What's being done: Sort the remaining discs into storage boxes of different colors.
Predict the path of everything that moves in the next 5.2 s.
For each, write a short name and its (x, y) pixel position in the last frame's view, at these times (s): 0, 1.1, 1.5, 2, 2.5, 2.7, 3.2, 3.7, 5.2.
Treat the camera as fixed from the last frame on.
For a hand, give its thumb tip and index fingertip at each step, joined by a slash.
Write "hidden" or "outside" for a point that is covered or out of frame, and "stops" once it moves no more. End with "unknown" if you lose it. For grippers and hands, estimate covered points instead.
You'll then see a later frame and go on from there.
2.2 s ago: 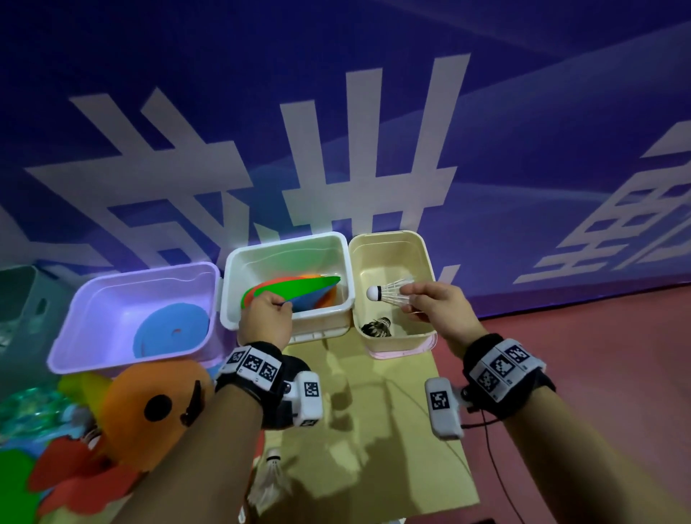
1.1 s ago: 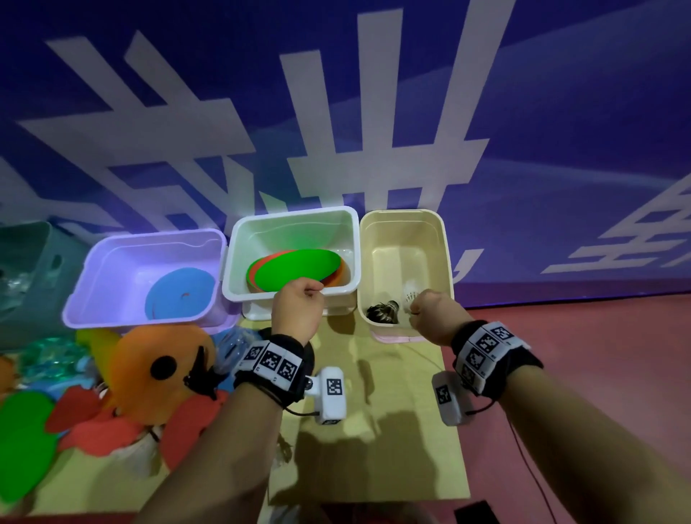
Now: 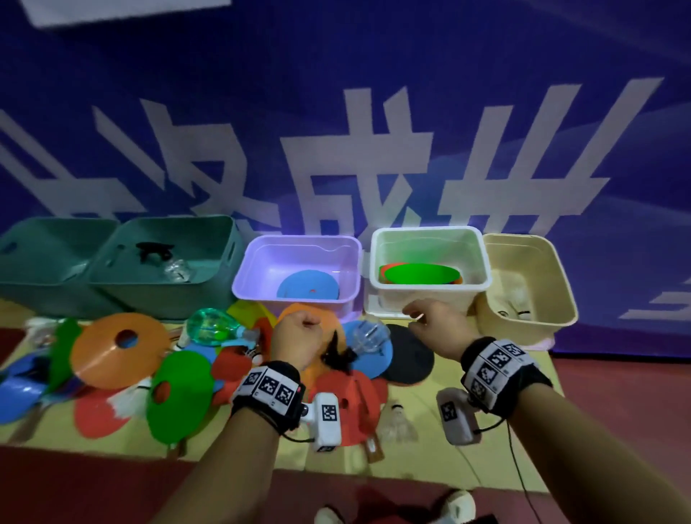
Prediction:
orange disc cone: (311, 337) (301, 342) (304, 343) (300, 335) (314, 312) (349, 292) (409, 254) (427, 270) (401, 271)
clear spray bottle with black trigger: (361, 340) (362, 342) (363, 342) (355, 316) (360, 307) (397, 296) (490, 267) (506, 254) (395, 286)
left hand: (314, 326)/(321, 322) (279, 342)/(285, 334) (282, 337)/(287, 334) (275, 326)/(284, 317) (290, 302)/(295, 292) (320, 284)/(326, 264) (400, 264)/(395, 260) (416, 274)/(414, 274) (343, 294)/(353, 280)
right hand: (413, 326)/(405, 314) (330, 368)/(319, 360) (330, 373)/(325, 371) (344, 347)/(338, 339) (369, 315)/(360, 299) (403, 293)/(399, 275) (520, 251)/(512, 234) (537, 238)/(532, 224) (409, 272)/(403, 258)

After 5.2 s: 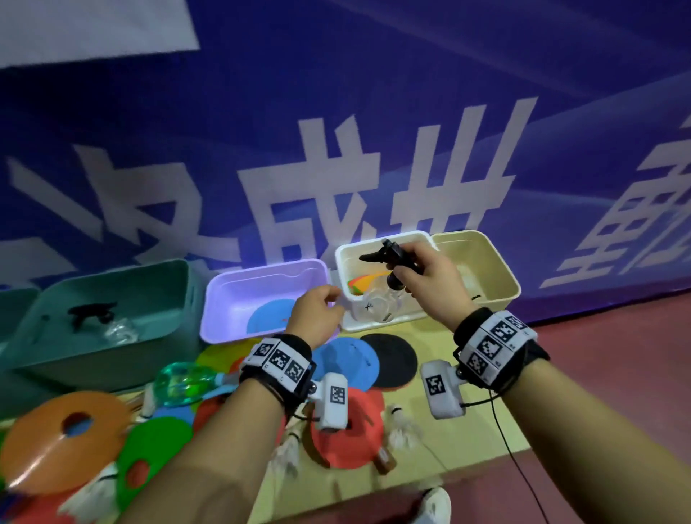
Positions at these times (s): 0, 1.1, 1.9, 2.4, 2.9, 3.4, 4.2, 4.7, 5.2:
clear spray bottle with black trigger: (383, 290) (101, 348) (116, 292) (126, 311) (139, 317) (139, 322) (146, 320) stops
left hand: (336, 308)/(340, 294) (22, 341)/(27, 331) (64, 275)/(74, 274) (85, 290)/(93, 286) (98, 293)/(109, 291) (102, 306)/(116, 296) (63, 307)/(79, 292) (210, 409)/(227, 387) (301, 434)/(311, 417)
right hand: (401, 271)/(393, 260) (48, 333)/(37, 327) (85, 272)/(74, 266) (97, 290)/(98, 287) (106, 303)/(114, 292) (105, 308)/(121, 294) (75, 290)/(71, 274) (242, 390)/(231, 371) (382, 429)/(373, 414)

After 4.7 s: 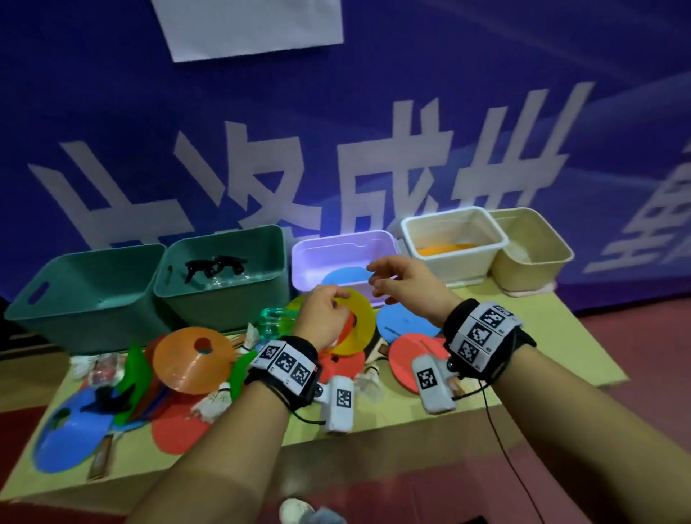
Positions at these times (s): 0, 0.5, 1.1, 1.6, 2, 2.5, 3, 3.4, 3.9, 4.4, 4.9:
flat red disc: (417, 361) (417, 361) (420, 365) (419, 360) (404, 343) (399, 286) (383, 251) (365, 252) (363, 258) (356, 277) (350, 281)
white feather shuttlecock: hidden (476, 360) (466, 356) (467, 359) (465, 353) (440, 264) (430, 224) (414, 222) (393, 222) (385, 236) (377, 237)
left hand: (342, 310)/(352, 296) (403, 343)/(407, 334) (408, 369)/(407, 361) (404, 344)/(407, 341) (394, 328)/(399, 326) (386, 271)/(397, 263) (384, 239)/(385, 227) (374, 240)/(370, 226) (358, 247)/(357, 234) (342, 261)/(349, 250) (347, 261)/(341, 255)
right hand: (379, 286)/(369, 272) (475, 332)/(466, 323) (474, 372)/(467, 362) (453, 373)/(456, 358) (467, 364)/(465, 356) (461, 276)/(447, 271) (454, 226)/(441, 225) (436, 222)/(426, 221) (411, 220)/(402, 221) (401, 233)/(392, 234) (394, 233)/(385, 233)

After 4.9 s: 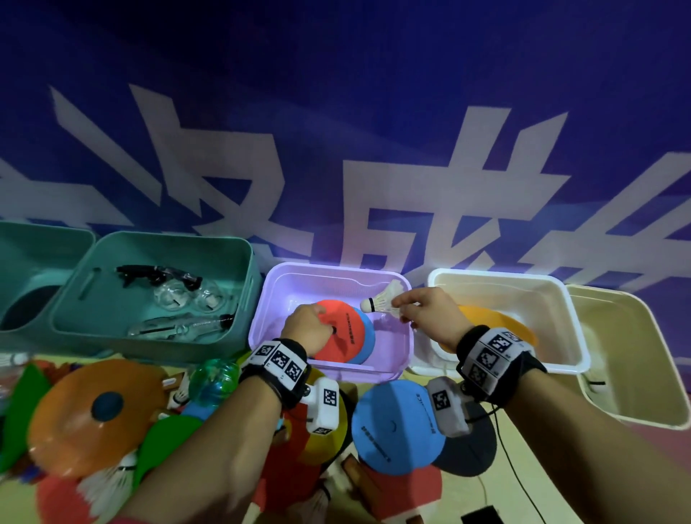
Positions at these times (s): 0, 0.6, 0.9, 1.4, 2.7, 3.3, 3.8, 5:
white feather shuttlecock: (382, 301) (430, 318) (524, 346) (632, 385) hidden (615, 395) stops
flat blue disc: (397, 426) (397, 426) (397, 426) (397, 426) (397, 426) (406, 425) (398, 423) (428, 429)
left hand: (328, 327)/(325, 308) (387, 335)/(392, 318) (491, 365)/(493, 346) (588, 402)/(586, 381) (519, 442)/(516, 419) (393, 437)/(390, 417) (384, 439)/(380, 417) (394, 437)/(396, 421)
right hand: (407, 310)/(394, 307) (479, 336)/(464, 335) (597, 378)/(587, 376) outside/(678, 402) (635, 401)/(612, 389) (499, 428)/(485, 424) (442, 435)/(436, 409) (468, 430)/(462, 409)

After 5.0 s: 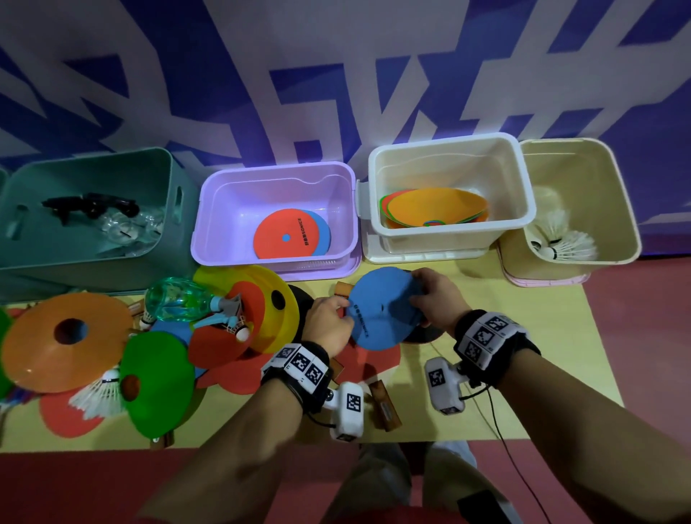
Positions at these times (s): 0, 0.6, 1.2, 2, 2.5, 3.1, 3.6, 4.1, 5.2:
flat blue disc: (384, 308) (468, 298) (464, 302) (434, 235) (349, 220) (285, 194) (268, 219) (273, 230) (239, 249)
black table tennis paddle: (423, 324) (404, 306) (406, 312) (395, 290) (250, 279) (138, 191) (163, 184) (165, 195) (146, 162)
left hand: (346, 317)/(350, 304) (357, 304)/(370, 286) (359, 308)/(366, 298) (339, 299)/(323, 306) (218, 321)/(209, 344) (137, 250)/(126, 252) (147, 237)/(141, 233) (147, 243)/(141, 241) (143, 206)/(139, 224)
right hand: (416, 299)/(409, 282) (508, 308)/(509, 293) (505, 313)/(506, 297) (489, 235)/(483, 215) (400, 224)/(398, 203) (329, 206)/(332, 182) (294, 228)/(294, 206) (297, 232)/(296, 215) (224, 213)/(218, 209)

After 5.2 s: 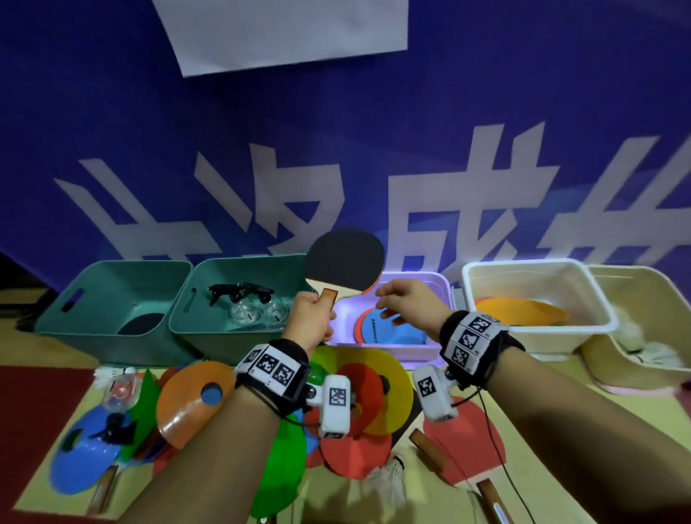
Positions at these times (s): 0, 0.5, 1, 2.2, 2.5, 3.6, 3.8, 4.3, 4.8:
black table tennis paddle: (344, 264) (241, 289) (101, 298) (89, 294) (99, 306) (114, 321) (110, 320) (125, 325) (125, 325)
left hand: (333, 292)/(327, 304) (230, 329)/(230, 323) (126, 331)/(116, 331) (74, 310)/(52, 305) (94, 317)/(100, 316) (100, 321)/(104, 318) (99, 320)/(99, 312) (90, 319)/(90, 309) (170, 335)/(168, 321)
right hand: (384, 301)/(377, 298) (244, 332)/(238, 332) (114, 336)/(134, 321) (121, 300)/(127, 296) (127, 310)/(133, 309) (113, 329)/(133, 311) (103, 321)/(124, 303) (101, 285)/(104, 270) (198, 297)/(195, 279)

